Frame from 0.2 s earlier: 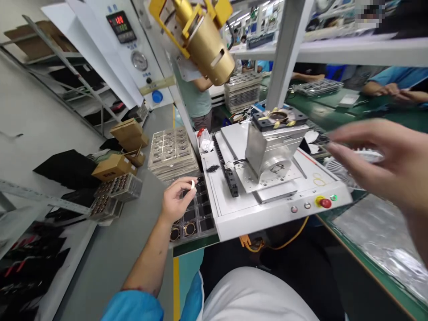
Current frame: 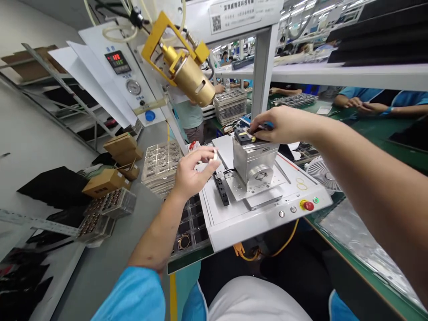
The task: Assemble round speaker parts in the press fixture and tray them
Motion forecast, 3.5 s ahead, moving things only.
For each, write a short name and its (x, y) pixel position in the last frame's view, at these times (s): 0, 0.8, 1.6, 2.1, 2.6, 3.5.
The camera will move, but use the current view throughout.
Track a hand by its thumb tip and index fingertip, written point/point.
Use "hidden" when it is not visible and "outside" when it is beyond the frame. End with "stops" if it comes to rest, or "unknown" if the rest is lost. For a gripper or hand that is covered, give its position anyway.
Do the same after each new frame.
copper-rimmed round speaker frame: hidden hidden (286, 241) (273, 246) (274, 255) (267, 253)
left hand: (218, 162)/(216, 161) (268, 153)/(260, 137) (277, 248)/(276, 232) (277, 250)/(272, 237) (276, 260)/(274, 245) (270, 261)/(270, 230)
right hand: (256, 135)/(250, 132) (326, 199)/(327, 185) (292, 253)/(289, 222) (366, 211)/(381, 223) (407, 217)/(424, 221) (280, 233)/(278, 238)

